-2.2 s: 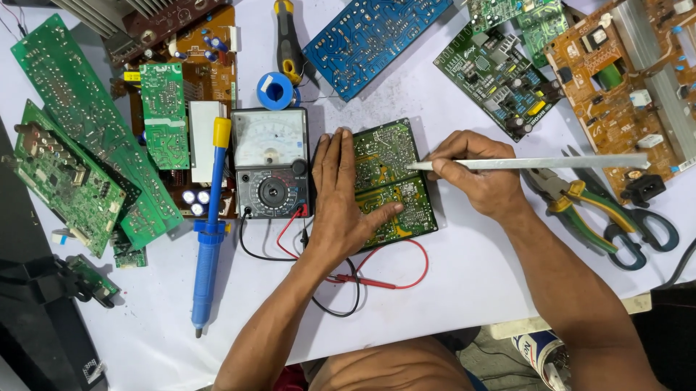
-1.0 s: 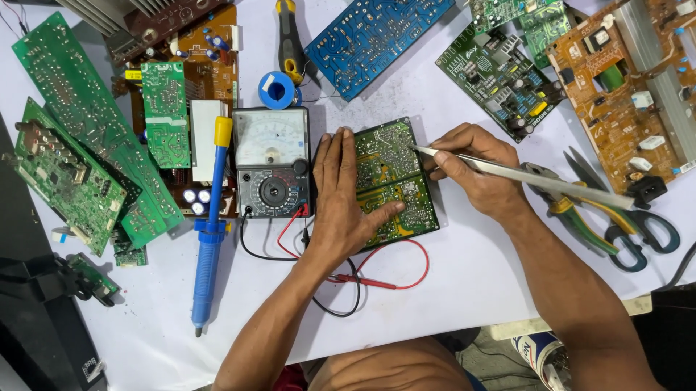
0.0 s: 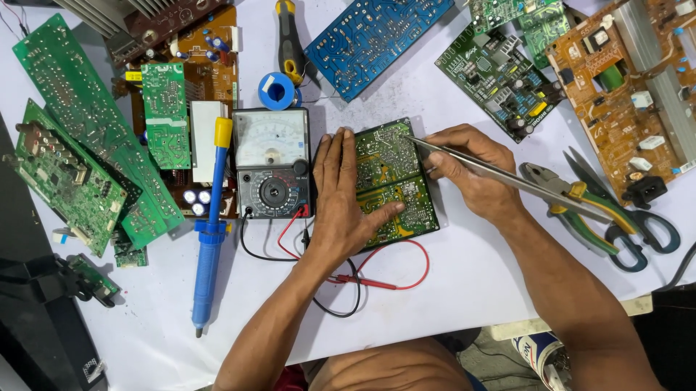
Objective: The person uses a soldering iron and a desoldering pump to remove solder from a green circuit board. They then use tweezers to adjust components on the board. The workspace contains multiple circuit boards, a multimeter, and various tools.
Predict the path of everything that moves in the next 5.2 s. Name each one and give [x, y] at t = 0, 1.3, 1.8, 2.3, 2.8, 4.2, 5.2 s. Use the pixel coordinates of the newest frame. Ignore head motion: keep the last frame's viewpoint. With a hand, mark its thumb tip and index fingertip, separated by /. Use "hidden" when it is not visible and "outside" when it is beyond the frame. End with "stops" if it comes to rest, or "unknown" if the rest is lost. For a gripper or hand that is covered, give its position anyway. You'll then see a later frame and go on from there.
long flat pointed metal tool: [511, 179] [527, 173] [524, 186] [514, 186] [519, 181] [510, 190] [524, 175]
right hand: [434, 156]/[430, 142] [437, 158]/[436, 154] [435, 160]/[435, 155] [434, 159]/[432, 149] [436, 157]/[433, 151] [426, 172]/[425, 161] [433, 168]/[435, 166]

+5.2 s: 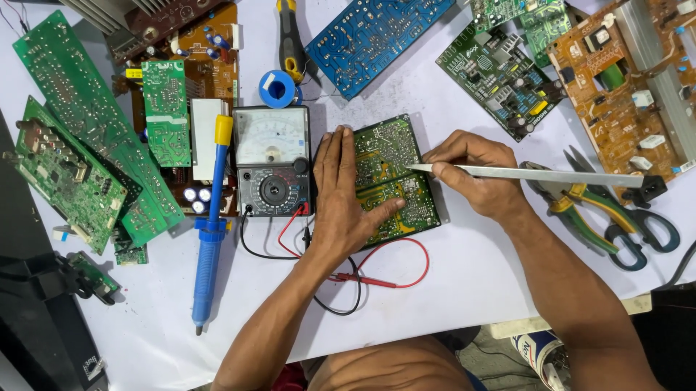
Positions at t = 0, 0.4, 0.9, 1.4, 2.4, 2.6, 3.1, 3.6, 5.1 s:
long flat pointed metal tool: [524, 174] [529, 178] [520, 182] [523, 179] [508, 179] [504, 186] [521, 151] [520, 153] [515, 162]
right hand: [434, 167]/[435, 165] [437, 164]/[438, 161] [430, 168]/[432, 165] [436, 160]/[437, 155] [431, 161]/[430, 151] [429, 160]/[430, 146] [428, 142]/[426, 137] stops

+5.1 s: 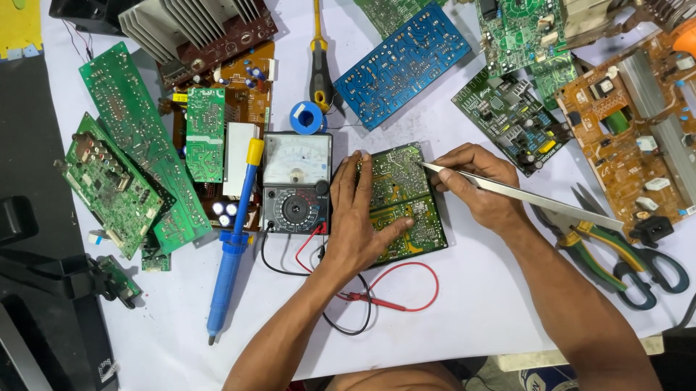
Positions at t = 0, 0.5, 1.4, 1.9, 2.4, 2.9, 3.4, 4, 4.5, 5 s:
long flat pointed metal tool: [522, 194] [523, 196] [533, 186] [530, 197] [538, 197] [528, 196] [533, 187] [535, 185] [531, 190] [526, 186]
right hand: [443, 173]/[441, 166] [445, 173]/[442, 167] [448, 174]/[447, 172] [448, 176]/[447, 175] [449, 174]/[450, 175] [444, 176]/[444, 172] [444, 183]/[443, 180] [444, 187]/[446, 184] [441, 186]/[443, 183] [438, 184]/[438, 181]

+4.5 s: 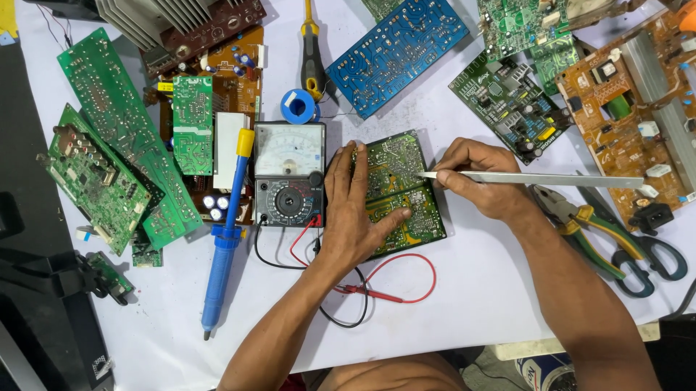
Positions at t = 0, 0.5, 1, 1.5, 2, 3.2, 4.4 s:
long flat pointed metal tool: [531, 178] [526, 173] [522, 181] [516, 190] [513, 188] [545, 172] [538, 173]
right hand: [439, 176]/[440, 173] [436, 173]/[436, 170] [432, 172]/[434, 165] [429, 182]/[430, 175] [432, 173]/[434, 166] [453, 155]/[452, 155] [450, 161]/[449, 162]

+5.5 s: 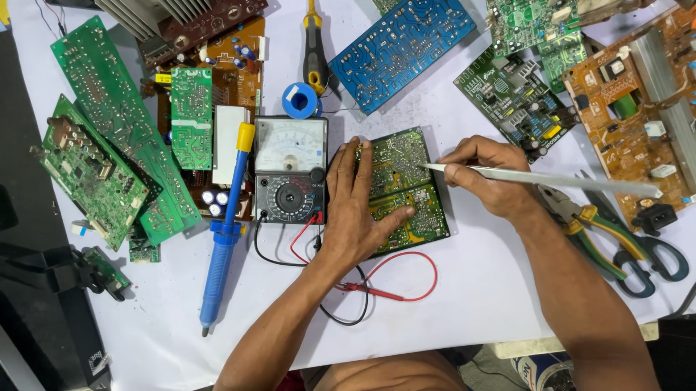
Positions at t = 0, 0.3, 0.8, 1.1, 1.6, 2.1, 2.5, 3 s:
long flat pointed metal tool: [541, 178] [544, 179] [543, 177] [539, 179] [527, 184] [545, 176] [540, 178] [531, 179]
right hand: [447, 169]/[445, 163] [456, 156]/[453, 151] [450, 166]/[449, 162] [444, 170]/[442, 166] [436, 173]/[433, 169] [448, 171]/[448, 171] [446, 170]/[445, 168] [446, 163]/[442, 157]

